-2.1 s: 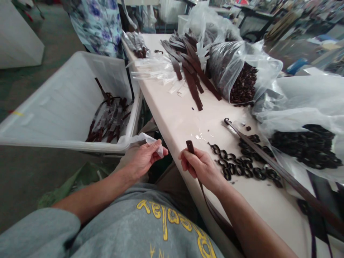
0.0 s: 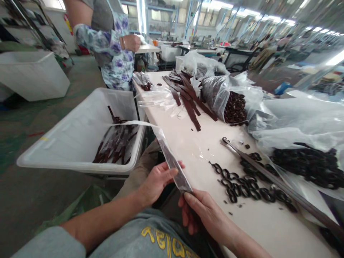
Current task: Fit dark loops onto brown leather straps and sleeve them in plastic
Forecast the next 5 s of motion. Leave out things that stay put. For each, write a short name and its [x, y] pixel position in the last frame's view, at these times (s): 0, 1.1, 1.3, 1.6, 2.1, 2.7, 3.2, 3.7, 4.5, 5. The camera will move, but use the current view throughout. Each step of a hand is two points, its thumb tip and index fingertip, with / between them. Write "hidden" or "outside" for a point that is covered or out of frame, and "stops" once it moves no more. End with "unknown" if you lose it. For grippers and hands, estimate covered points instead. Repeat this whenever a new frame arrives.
brown leather strap: [203, 231] [200, 220] [200, 221] [206, 228] [208, 229] [223, 227] [277, 218] [305, 223] [312, 241] [329, 246]
clear plastic sleeve: [157, 131] [172, 156] [172, 160] [171, 160] [181, 175] [185, 176] [249, 205] [274, 212] [312, 241] [329, 246]
left hand: [178, 171]/[182, 169] [178, 164]/[183, 162] [173, 157]/[177, 156] [168, 152]/[172, 150] [173, 157]/[176, 156] [171, 149]/[177, 156] [175, 150]/[180, 154] [208, 189]/[208, 174] [210, 192]/[201, 205] [212, 197]/[212, 193]
right hand: [182, 190]/[179, 205] [182, 183]/[178, 195] [182, 184]/[179, 197] [183, 186]/[179, 198] [184, 187]/[181, 198] [195, 203]/[199, 215] [300, 236]/[282, 214] [290, 227]/[282, 199] [208, 195]/[204, 189] [220, 198]/[216, 201]

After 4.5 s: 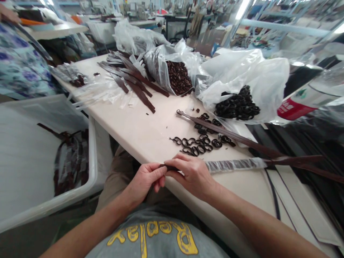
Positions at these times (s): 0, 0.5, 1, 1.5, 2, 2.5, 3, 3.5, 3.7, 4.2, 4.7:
brown leather strap: [236, 165] [246, 162] [274, 161] [272, 158] [281, 160] [274, 176] [274, 175] [268, 176] [269, 181] [262, 178] [254, 185]
clear plastic sleeve: [236, 165] [246, 162] [272, 160] [266, 159] [280, 160] [273, 176] [272, 174] [270, 176] [270, 181] [262, 178] [260, 186]
small dark loop: [198, 110] [198, 110] [198, 110] [193, 115] [185, 120] [181, 152] [182, 155] [176, 150] [175, 153] [172, 151] hidden
left hand: [167, 167]/[164, 182] [172, 170]/[172, 166] [182, 130]/[181, 134] [200, 111]/[202, 113] [189, 120]/[188, 117] [184, 152]/[180, 142] [185, 160]/[183, 151] [176, 153]/[175, 150] [175, 154]/[174, 151] [173, 154]/[172, 150] [183, 162]/[181, 155]
right hand: [167, 170]/[164, 166] [175, 167]/[177, 171] [191, 158]/[190, 162] [189, 157]/[195, 163] [200, 145]/[198, 147] [188, 155]/[189, 158] [188, 158]/[189, 161] [186, 159]/[186, 154] [185, 160]/[186, 159] [183, 162]/[185, 157] [182, 163]/[185, 165]

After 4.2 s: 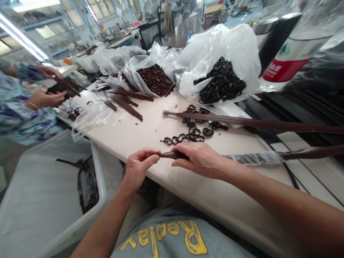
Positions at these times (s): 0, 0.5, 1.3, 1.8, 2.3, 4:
brown leather strap: [252, 158] [246, 168] [239, 167] [152, 151] [107, 182] hidden
clear plastic sleeve: [252, 158] [252, 168] [243, 165] [143, 150] [86, 183] hidden
left hand: [159, 158]/[158, 153] [169, 163]/[168, 156] [163, 153]/[162, 148] [82, 150]/[86, 149] [57, 178]/[59, 178] unknown
right hand: [170, 163]/[174, 157] [171, 164]/[177, 165] [172, 165]/[174, 154] unknown

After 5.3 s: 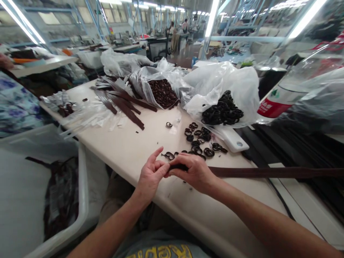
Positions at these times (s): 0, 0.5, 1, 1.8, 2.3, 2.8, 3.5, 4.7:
brown leather strap: [261, 173] [253, 169] [275, 166] [296, 176] [302, 175] [300, 177] [282, 181] [273, 187]
small dark loop: hidden hidden hidden hidden hidden [191, 128] [177, 156] [178, 158]
left hand: [169, 163]/[162, 148] [170, 172]/[172, 170] [172, 136]/[173, 134] [168, 135]/[165, 139] [191, 129]/[189, 129] [190, 130]/[189, 127] [178, 160]/[175, 152] [179, 160]/[174, 155]
right hand: [168, 173]/[169, 171] [173, 170]/[177, 174] [188, 153]/[191, 158] [210, 130]/[212, 133] [213, 129]/[213, 131] [205, 133]/[206, 135] [185, 159]/[187, 160] [181, 162]/[180, 162]

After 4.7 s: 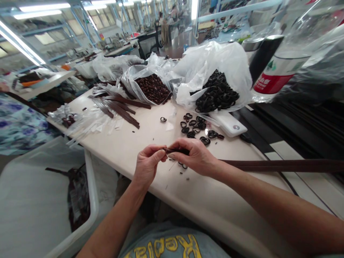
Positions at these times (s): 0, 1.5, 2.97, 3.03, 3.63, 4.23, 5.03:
brown leather strap: [258, 166] [244, 171] [299, 136] [305, 132] [235, 176] [213, 197] [206, 196]
clear plastic sleeve: [171, 122] [171, 122] [171, 122] [171, 122] [174, 119] [176, 140] [165, 137]
left hand: [165, 152]/[163, 148] [163, 157]/[162, 151] outside/[138, 228] [149, 174]/[158, 175] [171, 127]/[170, 130] [170, 153]/[169, 145] [157, 147]/[160, 152]
right hand: [170, 154]/[169, 154] [167, 160]/[173, 162] unknown

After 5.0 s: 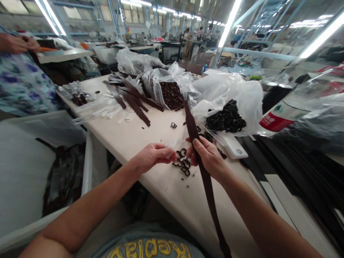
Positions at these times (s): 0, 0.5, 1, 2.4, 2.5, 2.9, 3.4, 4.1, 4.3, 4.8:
brown leather strap: [212, 204] [188, 182] [186, 181] [120, 189] [109, 194] [94, 211] [104, 225] [107, 223] [112, 223] [118, 233]
clear plastic sleeve: [179, 142] [145, 130] [148, 132] [28, 161] outside [23, 182] [67, 206] [81, 206] [87, 207] [89, 208]
left hand: [174, 149]/[174, 155] [145, 126]/[147, 127] [147, 128]/[149, 129] [95, 186]/[108, 179] [89, 198]/[105, 184] [63, 208]/[81, 199] [76, 210]/[87, 207] [90, 209]/[98, 207] [84, 206]/[89, 208] [98, 211]/[103, 211]
right hand: [192, 139]/[188, 145] [184, 179]/[186, 191] [183, 179]/[184, 190] [115, 194]/[121, 205] [101, 201]/[109, 211] [87, 213]/[98, 221] [96, 226]/[106, 235] [103, 225]/[111, 234] [106, 225]/[115, 234] [104, 217]/[110, 225]

